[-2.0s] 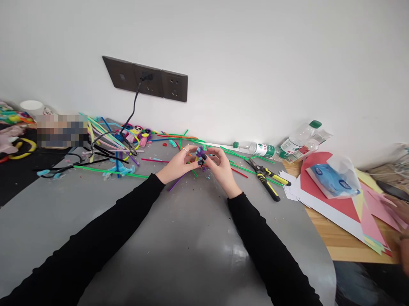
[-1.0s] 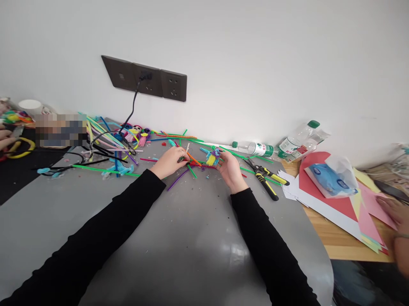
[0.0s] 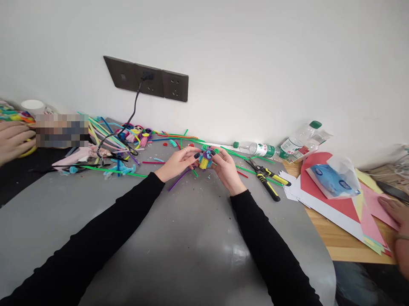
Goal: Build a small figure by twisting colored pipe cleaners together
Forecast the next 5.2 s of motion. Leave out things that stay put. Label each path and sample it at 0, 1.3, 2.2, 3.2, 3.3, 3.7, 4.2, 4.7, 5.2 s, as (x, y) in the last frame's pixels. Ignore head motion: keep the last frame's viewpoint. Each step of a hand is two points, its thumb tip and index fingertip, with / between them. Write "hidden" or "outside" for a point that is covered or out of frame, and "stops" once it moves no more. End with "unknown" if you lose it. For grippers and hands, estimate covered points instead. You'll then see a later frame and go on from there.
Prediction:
blue, yellow and purple pipe cleaner figure: (204, 159) (209, 169) (199, 175) (197, 179) stops
long red pipe cleaner: (154, 162) (190, 141) (196, 145) (208, 146) (209, 146) (232, 128) (215, 151) stops
short green pipe cleaner: (194, 172) (183, 136) (187, 155) (195, 144) (196, 144) (197, 119) (177, 151) stops
orange pipe cleaner: hidden (174, 137) (189, 159) stops
left hand: (199, 156)/(201, 152) (182, 147)/(185, 147) (182, 148)/(189, 148) (183, 150)/(187, 151) (182, 148)/(188, 148) (180, 122)/(185, 121) (163, 128)/(165, 125) (164, 139)/(170, 135) (153, 132)/(155, 133)
right hand: (212, 152)/(212, 150) (210, 159)/(207, 159) (201, 166)/(198, 163) (238, 142)/(230, 148) (240, 142)/(234, 147) (245, 147)/(243, 148) (244, 151)/(246, 152) (240, 151)/(242, 152) (238, 152)/(240, 151)

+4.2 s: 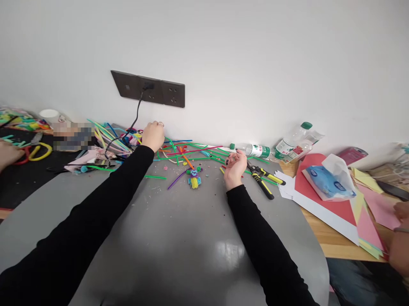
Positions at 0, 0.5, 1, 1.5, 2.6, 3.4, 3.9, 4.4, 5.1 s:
long yellow pipe cleaner: hidden hidden hidden hidden (163, 134) (216, 149) (211, 139) (234, 158) (195, 146)
short yellow pipe cleaner: (222, 170) (222, 170) (222, 170) (222, 170) (222, 170) (222, 170) (222, 170) (224, 177) (227, 184)
left hand: (162, 132)/(165, 129) (163, 142)/(169, 138) (154, 136)/(156, 137) (156, 134)/(155, 138) (157, 131)/(157, 133) (200, 152)/(203, 152) (185, 146)/(189, 145) (196, 153)/(198, 154) (168, 145)/(172, 147)
right hand: (238, 151)/(240, 153) (234, 152)/(236, 152) (232, 153)/(234, 152) (233, 152)/(234, 151) (231, 151)/(232, 150) (231, 142)/(225, 146) (234, 142)/(231, 150) (206, 156)/(200, 155) (228, 180)/(228, 180)

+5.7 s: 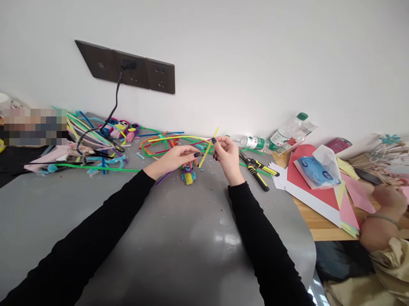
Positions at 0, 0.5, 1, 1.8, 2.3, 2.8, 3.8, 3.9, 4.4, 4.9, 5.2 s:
short yellow pipe cleaner: (209, 147) (211, 144) (194, 149) (195, 148) (195, 151) stops
left hand: (200, 153)/(200, 156) (201, 158)/(197, 164) (189, 149)/(193, 151) (189, 150)/(193, 151) (194, 148)/(195, 150) (199, 151)/(196, 147) (191, 152)/(193, 154) (191, 153)/(193, 156) (190, 154)/(189, 159) (193, 155)/(194, 159) (195, 151)/(195, 153)
right hand: (212, 137)/(215, 142) (217, 137)/(219, 140) (200, 150)/(193, 148) (202, 148)/(197, 149) (202, 148)/(196, 148) (200, 149)/(201, 152) (201, 152)/(196, 149) stops

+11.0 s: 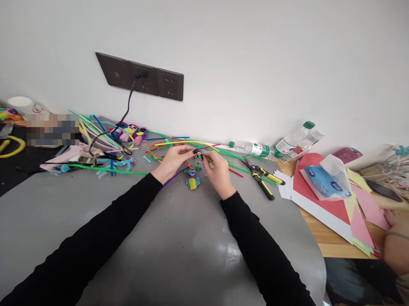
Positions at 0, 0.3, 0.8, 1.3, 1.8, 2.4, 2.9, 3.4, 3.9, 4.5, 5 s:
left hand: (201, 151)/(198, 152) (201, 153)/(197, 153) (201, 152)/(196, 154) (201, 153)/(196, 154) (197, 159)/(199, 161) (200, 155)/(196, 155) (197, 151)/(195, 151) (197, 151)/(195, 148) (199, 151)/(194, 150) (198, 154)/(193, 156) (200, 153)/(198, 158)

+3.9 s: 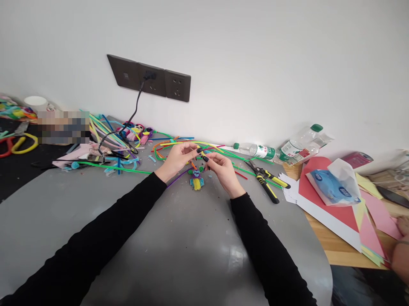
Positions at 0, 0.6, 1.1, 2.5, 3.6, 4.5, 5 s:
short yellow pipe cleaner: (202, 153) (210, 153) (206, 156) (207, 156) (208, 154) (206, 152) (213, 157)
left hand: (204, 152)/(199, 151) (203, 155)/(198, 156) (205, 154)/(203, 159) (208, 155)/(204, 159) (205, 152)/(201, 156) (207, 153)/(203, 153) (205, 164)/(200, 169)
right hand: (205, 158)/(204, 158) (213, 153)/(210, 155) (209, 155)/(207, 155) (209, 154)/(209, 155) (213, 152)/(212, 155) (211, 153)/(210, 155) (207, 159)/(208, 162)

